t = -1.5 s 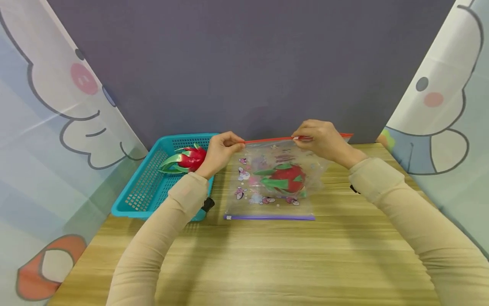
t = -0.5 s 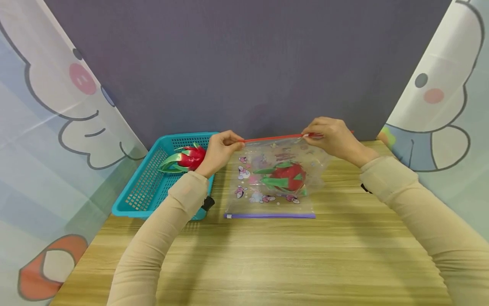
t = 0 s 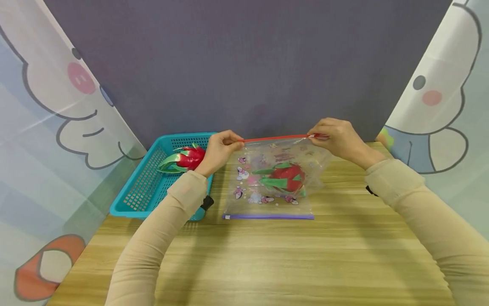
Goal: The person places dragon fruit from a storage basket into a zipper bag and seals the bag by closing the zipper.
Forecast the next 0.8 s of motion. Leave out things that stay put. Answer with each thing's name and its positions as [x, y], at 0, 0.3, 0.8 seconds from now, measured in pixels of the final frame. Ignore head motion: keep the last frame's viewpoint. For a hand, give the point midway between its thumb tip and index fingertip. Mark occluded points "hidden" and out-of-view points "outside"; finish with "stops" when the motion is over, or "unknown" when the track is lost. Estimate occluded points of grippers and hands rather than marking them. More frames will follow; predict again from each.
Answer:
right hand: [312, 136] [316, 135] [322, 135]

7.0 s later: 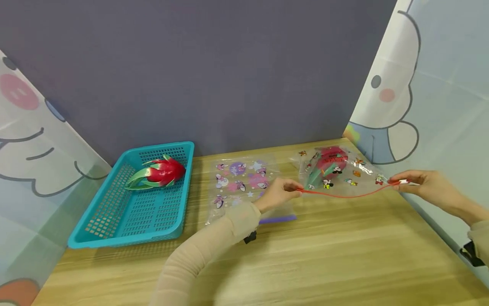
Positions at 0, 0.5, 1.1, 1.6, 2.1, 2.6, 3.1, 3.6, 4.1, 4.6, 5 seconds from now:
left hand: [306, 194] [310, 203] [290, 203] [240, 221] [216, 224] [212, 226] [216, 230] [216, 232] [216, 235] [219, 224] [220, 194]
right hand: [399, 185] [397, 195] [397, 185] [337, 187] [262, 206] [251, 227] [253, 226] [257, 223] [258, 219] [255, 203] [250, 202]

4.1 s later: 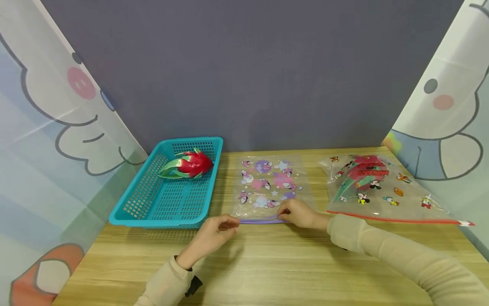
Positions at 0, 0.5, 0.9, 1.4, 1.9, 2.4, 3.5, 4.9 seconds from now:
clear bag with purple zipper: [270, 187] [271, 180] [269, 183] [272, 190] [275, 192] [281, 174] [276, 163] [283, 167]
left hand: [236, 231] [239, 221] [243, 192] [252, 176] [247, 174] [247, 168] [242, 179] [233, 189]
right hand: [279, 222] [277, 205] [272, 203] [262, 198] [266, 189] [282, 153] [299, 133] [296, 147]

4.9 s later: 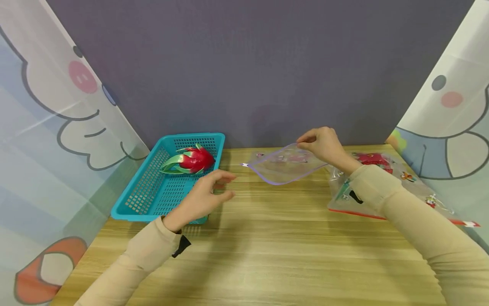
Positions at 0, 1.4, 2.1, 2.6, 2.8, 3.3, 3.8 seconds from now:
clear bag with purple zipper: [285, 165] [278, 168] [276, 168] [276, 167] [276, 167] stops
left hand: [234, 187] [188, 156] [191, 162] [190, 162] [190, 162] [185, 152] [184, 156]
right hand: [299, 145] [293, 152] [291, 153] [291, 152] [290, 152] [293, 152] [296, 153]

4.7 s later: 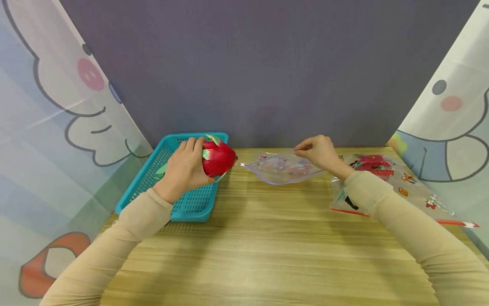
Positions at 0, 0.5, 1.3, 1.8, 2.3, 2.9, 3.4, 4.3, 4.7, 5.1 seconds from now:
clear bag with purple zipper: [283, 167] [285, 169] [291, 174] [289, 173] [281, 172] [289, 171] [284, 169] [277, 171] stops
dragon fruit: [212, 159] [237, 170] [258, 177] [270, 188] [279, 199] [273, 180] [270, 177] [268, 177] [272, 175] [273, 177]
left hand: [206, 160] [232, 172] [256, 179] [269, 190] [279, 201] [270, 184] [271, 181] [269, 180] [272, 174] [272, 180]
right hand: [297, 153] [290, 155] [280, 160] [277, 158] [277, 157] [280, 158] [276, 158] [279, 155] [282, 155] [287, 153]

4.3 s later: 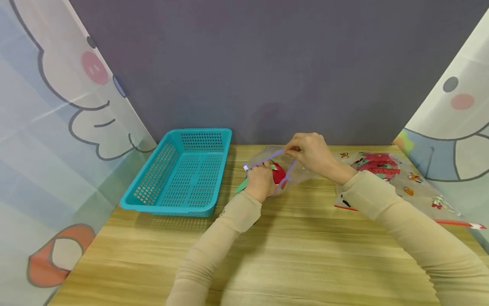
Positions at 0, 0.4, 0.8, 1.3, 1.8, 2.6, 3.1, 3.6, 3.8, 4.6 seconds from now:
clear bag with purple zipper: [283, 168] [283, 167] [283, 169] [284, 172] [285, 171] [286, 172] [284, 172] [285, 172] [284, 172] [281, 148]
dragon fruit: [273, 174] [276, 172] [278, 174] [275, 179] [276, 180] [282, 177] [284, 175] [284, 175] [284, 176] [272, 159]
left hand: [273, 177] [277, 171] [277, 177] [257, 173] [260, 179] [254, 171] [254, 169] [252, 170] [249, 172] [238, 133]
right hand: [285, 153] [288, 152] [293, 151] [296, 150] [300, 149] [310, 161] [319, 188] [317, 190] [317, 186] [331, 133]

